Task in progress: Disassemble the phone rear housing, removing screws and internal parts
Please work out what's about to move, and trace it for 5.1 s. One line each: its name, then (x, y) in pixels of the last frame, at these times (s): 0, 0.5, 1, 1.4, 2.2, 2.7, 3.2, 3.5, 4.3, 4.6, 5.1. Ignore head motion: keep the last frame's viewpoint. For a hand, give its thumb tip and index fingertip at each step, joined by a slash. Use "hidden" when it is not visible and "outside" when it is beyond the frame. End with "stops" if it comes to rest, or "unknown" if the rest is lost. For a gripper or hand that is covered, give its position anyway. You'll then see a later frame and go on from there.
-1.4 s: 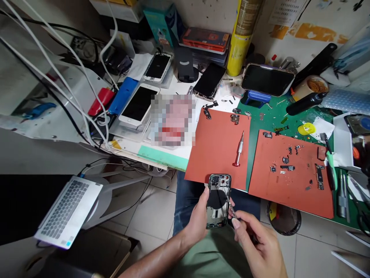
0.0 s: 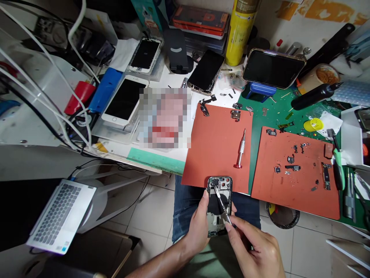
slim metal pry tool: (227, 215) (228, 215) (224, 213) (226, 214) (227, 213) (227, 212) (228, 211) (228, 210) (227, 210) (227, 210) (228, 207)
left hand: (209, 190)/(232, 207) (208, 190)/(231, 205) (208, 189)/(231, 205) (207, 188)/(230, 203) (207, 189)/(230, 202) (207, 188)/(230, 202) (208, 187)/(228, 198) (208, 186)/(227, 195) (207, 188)/(230, 202) (207, 187)/(228, 197) (207, 187)/(224, 189)
right hand: (230, 229)/(225, 221) (229, 226)/(223, 222) (228, 229)/(220, 218) (229, 225)/(222, 217) (228, 224)/(223, 217) (229, 225)/(221, 215) (230, 219)/(223, 215) (229, 220)/(222, 212) (232, 227)/(225, 216) (224, 218)/(217, 221) (230, 215)/(220, 215)

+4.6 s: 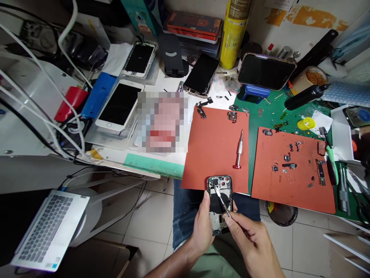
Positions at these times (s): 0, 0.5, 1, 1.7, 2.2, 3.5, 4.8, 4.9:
slim metal pry tool: (228, 212) (229, 208) (229, 209) (227, 211) (227, 210) (230, 203) stops
left hand: (208, 189)/(229, 198) (208, 190)/(224, 191) (207, 190)/(223, 188) (207, 191)/(229, 199) (209, 189)/(226, 192) (207, 190)/(222, 187) stops
right hand: (226, 220)/(218, 223) (232, 216)/(222, 217) (234, 221)/(226, 213) (228, 219)/(221, 224) (228, 213)/(230, 238) (231, 207)/(228, 223) (243, 225)/(228, 204) (243, 225)/(228, 204)

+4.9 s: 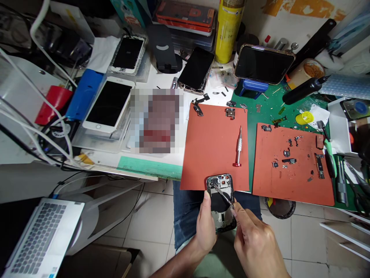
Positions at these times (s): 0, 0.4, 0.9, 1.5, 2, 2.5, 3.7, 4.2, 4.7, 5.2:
left hand: (207, 189)/(223, 186) (207, 191)/(222, 186) (210, 190)/(230, 194) (208, 190)/(224, 189) (209, 190)/(225, 190) (210, 189)/(227, 190) (207, 186)/(222, 183) (208, 185)/(225, 187) (208, 186)/(228, 193) (207, 187)/(225, 187)
right hand: (246, 224)/(229, 203) (246, 225)/(231, 203) (236, 218)/(227, 223) (234, 212)/(223, 216) (233, 210)/(227, 226) (231, 207)/(231, 223) (229, 205)/(227, 218) (232, 213)/(225, 217) (227, 209)/(224, 221) (229, 211)/(224, 213)

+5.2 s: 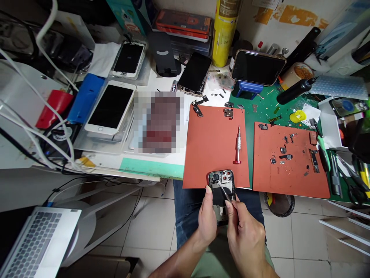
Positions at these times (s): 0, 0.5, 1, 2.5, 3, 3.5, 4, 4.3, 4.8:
phone rear housing: (222, 196) (222, 196) (223, 195) (224, 196) (221, 203) (209, 169) stops
slim metal pry tool: (228, 198) (229, 199) (242, 194) (246, 183) (273, 192) (279, 277) outside outside (314, 222)
small flex cable module: hidden hidden hidden (225, 189) (244, 199) (269, 209) (274, 218) (275, 217) (274, 211)
left hand: (209, 185)/(226, 185) (209, 184)/(228, 186) (208, 189)/(221, 183) (215, 196)/(229, 189) (208, 191)/(226, 192) (205, 164)/(202, 154) (280, 219)/(276, 222) (289, 220)/(273, 222) (282, 214)/(273, 219)
right hand: (232, 207)/(226, 209) (231, 207)/(227, 212) (229, 195)/(226, 189) (225, 188)/(233, 189) (251, 197)/(246, 189) (275, 224)/(272, 222) (278, 223)/(271, 233) (278, 226)/(273, 235) (277, 215)/(271, 219)

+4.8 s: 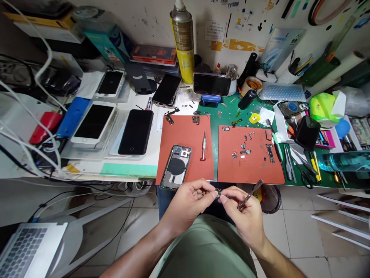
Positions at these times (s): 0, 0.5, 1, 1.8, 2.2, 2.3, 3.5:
slim metal pry tool: (247, 198) (248, 193) (246, 194) (247, 192) (244, 191) stops

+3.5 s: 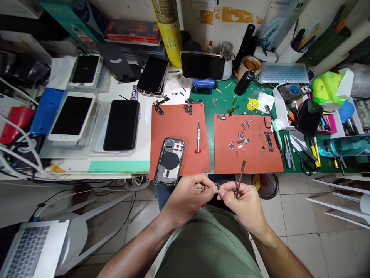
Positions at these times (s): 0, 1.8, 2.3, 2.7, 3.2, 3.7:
slim metal pry tool: (239, 183) (240, 179) (314, 210) (313, 209) (265, 202) (268, 220)
small flex cable module: (217, 188) (217, 185) (222, 186) (231, 189) (237, 194) hidden
left hand: (218, 191)/(214, 194) (218, 187)/(212, 192) (225, 187)/(219, 191) (236, 190)/(227, 193) (244, 197)/(234, 200) (229, 185)/(228, 200)
right hand: (222, 195)/(218, 197) (224, 186)/(221, 191) (303, 202)/(302, 207) (299, 204)/(297, 210) (243, 197)/(246, 188) (244, 200)/(254, 192)

